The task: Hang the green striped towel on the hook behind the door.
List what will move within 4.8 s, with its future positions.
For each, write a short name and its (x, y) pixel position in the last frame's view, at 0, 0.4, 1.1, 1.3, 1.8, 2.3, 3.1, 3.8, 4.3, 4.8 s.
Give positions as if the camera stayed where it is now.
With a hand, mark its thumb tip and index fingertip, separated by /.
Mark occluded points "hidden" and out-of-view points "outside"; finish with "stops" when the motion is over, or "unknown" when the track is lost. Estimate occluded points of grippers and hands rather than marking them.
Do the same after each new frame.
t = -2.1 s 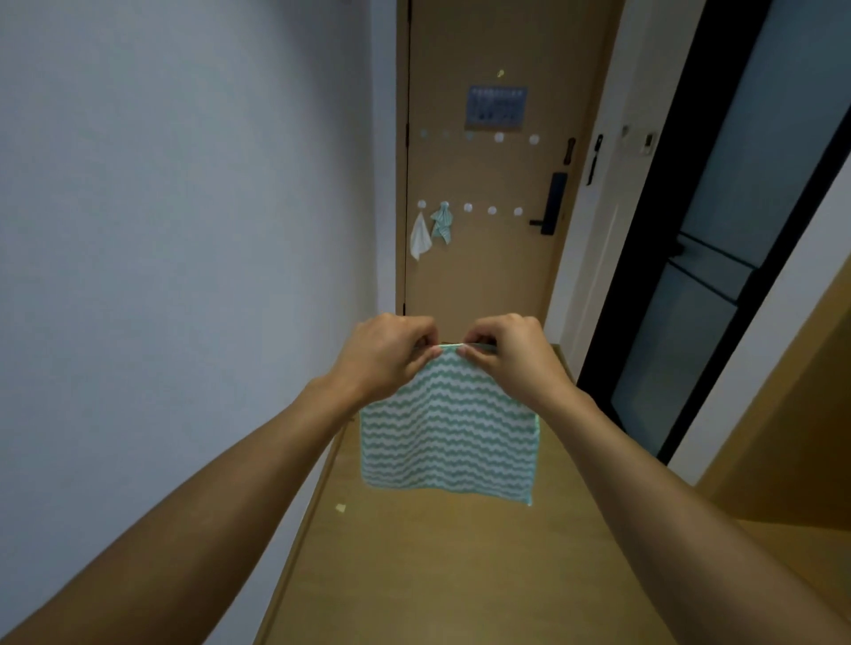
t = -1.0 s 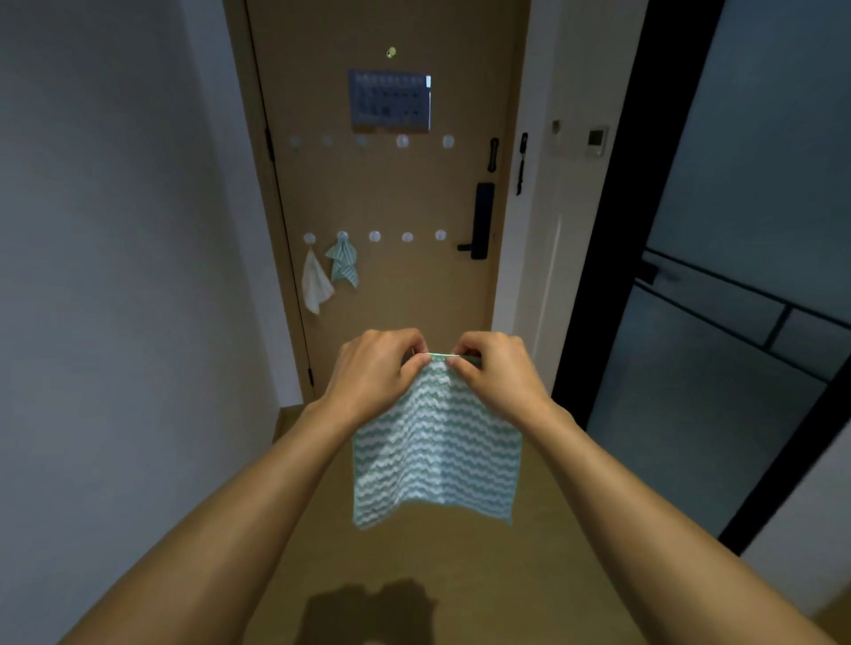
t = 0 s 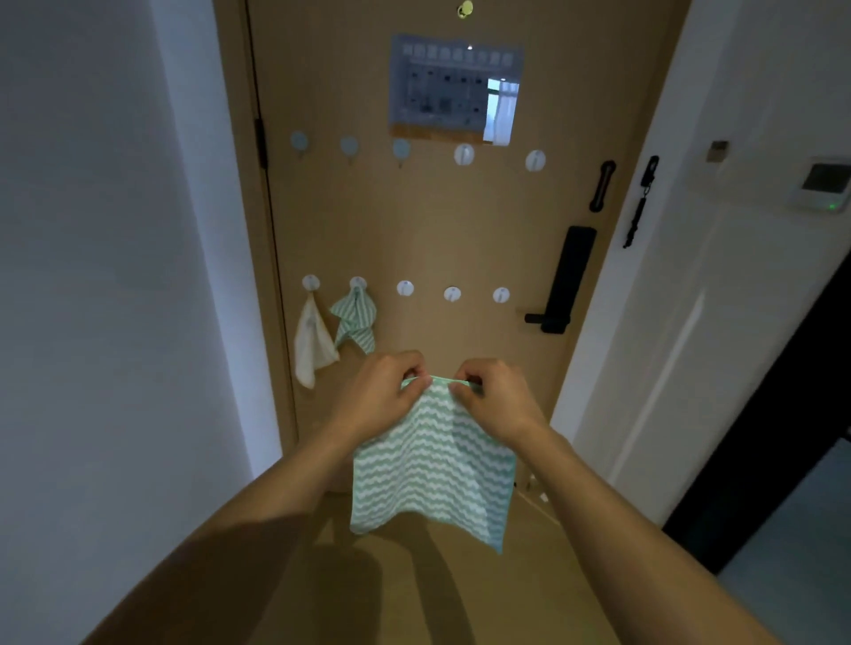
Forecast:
light green striped towel: (433, 461) (406, 363) (407, 312) (408, 301) (403, 303) (404, 305) (414, 303) (414, 303) hidden hidden
left hand: (427, 378)/(422, 384) (404, 314)/(403, 319) (398, 281)/(396, 284) (396, 278)/(397, 278) (394, 283)/(392, 289) (388, 296)/(388, 299) (354, 283)/(339, 268) (332, 343)/(300, 335) (298, 437)/(249, 442) outside
right hand: (454, 383)/(461, 396) (426, 318)/(429, 327) (426, 285)/(423, 284) (427, 284)/(418, 284) (416, 293)/(410, 298) (418, 304)/(417, 299) (368, 282)/(367, 273) (338, 336)/(325, 322) (306, 422)/(278, 405) outside

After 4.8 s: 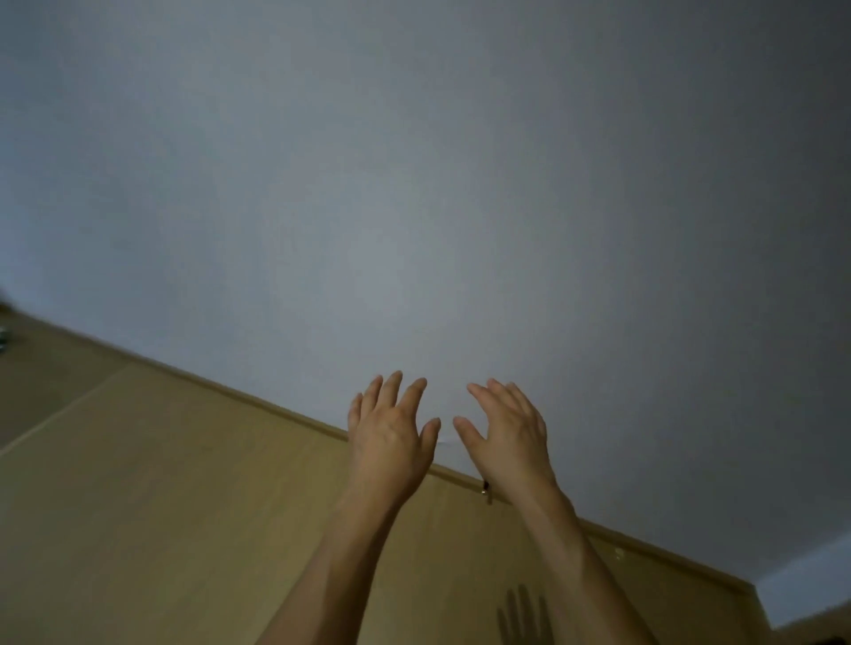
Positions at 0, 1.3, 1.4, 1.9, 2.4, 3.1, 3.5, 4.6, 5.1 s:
left hand: (435, 409)/(417, 369) (81, 334)/(43, 324) (51, 330)/(14, 320) outside outside outside outside outside outside
right hand: (456, 411)/(471, 376) (105, 326)/(105, 307) (79, 322)/(80, 304) outside outside outside outside outside outside

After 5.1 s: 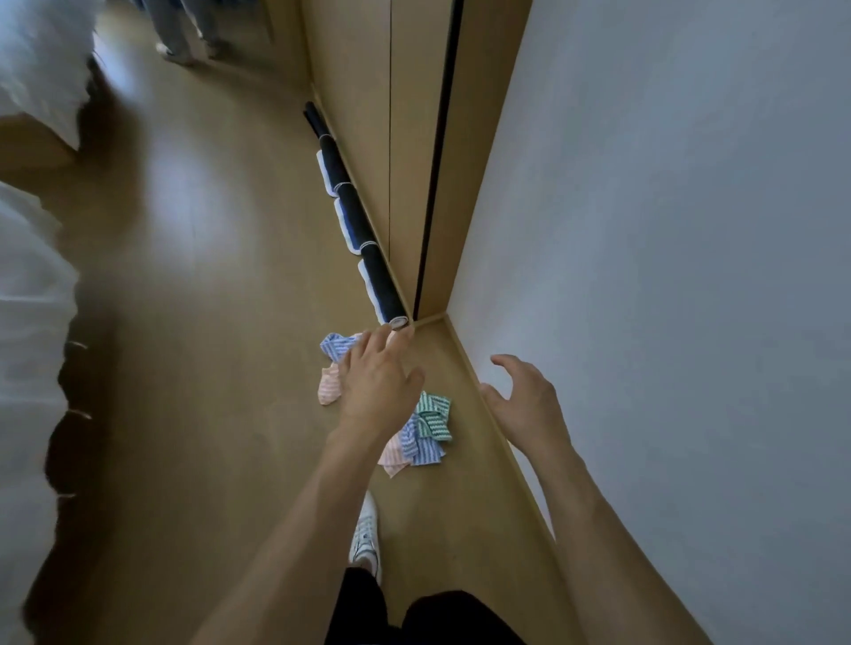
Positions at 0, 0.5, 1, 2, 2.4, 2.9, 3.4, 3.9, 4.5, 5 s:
dark green striped towel: (433, 416) (433, 416) (431, 413) (440, 363) (490, 306) (720, 374) outside hidden hidden hidden
left hand: (414, 364)/(408, 326) (410, 362)/(408, 341) (418, 413)/(415, 403) (454, 331)/(454, 326) (519, 249)/(520, 252) (790, 235)/(814, 224) unknown
right hand: (483, 381)/(493, 354) (449, 371)/(454, 364) (433, 411)/(436, 407) (457, 334)/(458, 333) (524, 274)/(521, 276) (807, 253)/(791, 264) unknown

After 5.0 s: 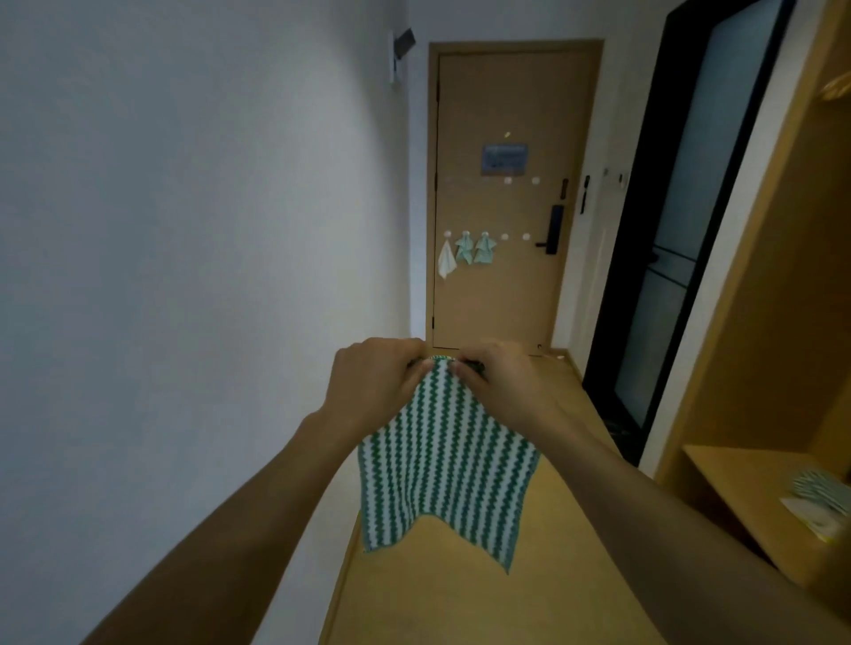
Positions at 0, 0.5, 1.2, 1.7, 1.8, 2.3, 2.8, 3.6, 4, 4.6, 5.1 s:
dark green striped towel: (444, 456) (494, 333) (503, 286) (500, 274) (501, 270) (507, 251) (506, 244) (510, 240) (514, 240) (507, 245) (505, 244)
left hand: (431, 355)/(423, 360) (487, 277)/(478, 285) (503, 249)/(497, 253) (503, 243)/(499, 245) (504, 241)/(500, 243) (509, 228)/(505, 230) (506, 224)/(503, 226) (509, 223)/(507, 226) (511, 227)/(510, 230) (504, 235)/(504, 238) (503, 232)/(501, 235)
right hand: (453, 361)/(460, 379) (501, 284)/(508, 295) (508, 252)/(512, 261) (507, 244)/(506, 251) (507, 242)/(507, 248) (512, 229)/(511, 235) (510, 226)/(511, 231) (512, 226)/(513, 231) (515, 229)/(516, 231) (511, 237)/(513, 236) (511, 237)/(511, 239)

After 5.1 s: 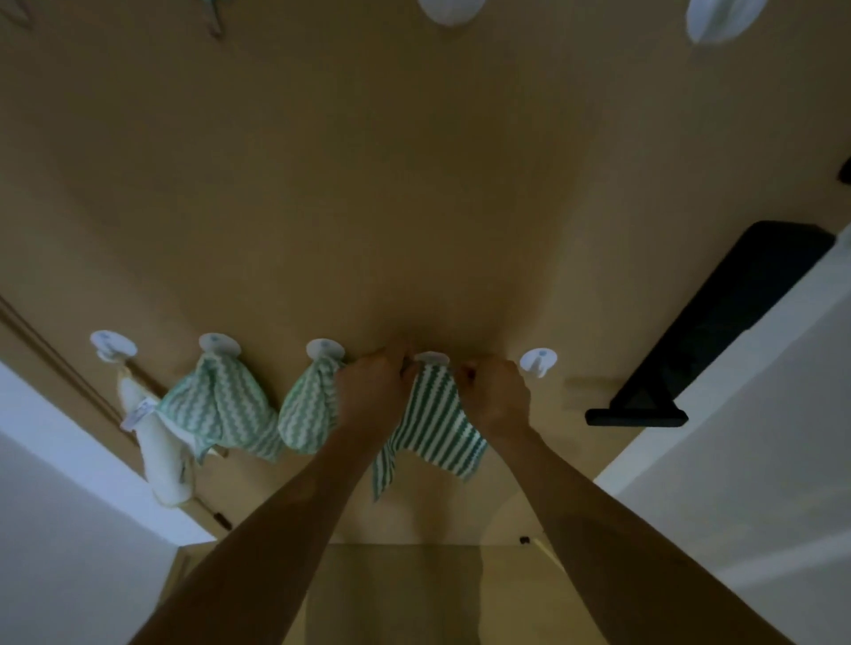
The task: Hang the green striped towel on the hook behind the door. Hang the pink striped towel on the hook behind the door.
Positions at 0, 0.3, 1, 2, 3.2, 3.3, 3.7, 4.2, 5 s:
left hand: (416, 352)/(407, 358) (411, 361)/(403, 372) (395, 371)/(395, 377) (356, 459)/(301, 414) unknown
right hand: (461, 370)/(461, 394) (454, 366)/(456, 387) (459, 382)/(451, 363) (409, 447)/(411, 396) unknown

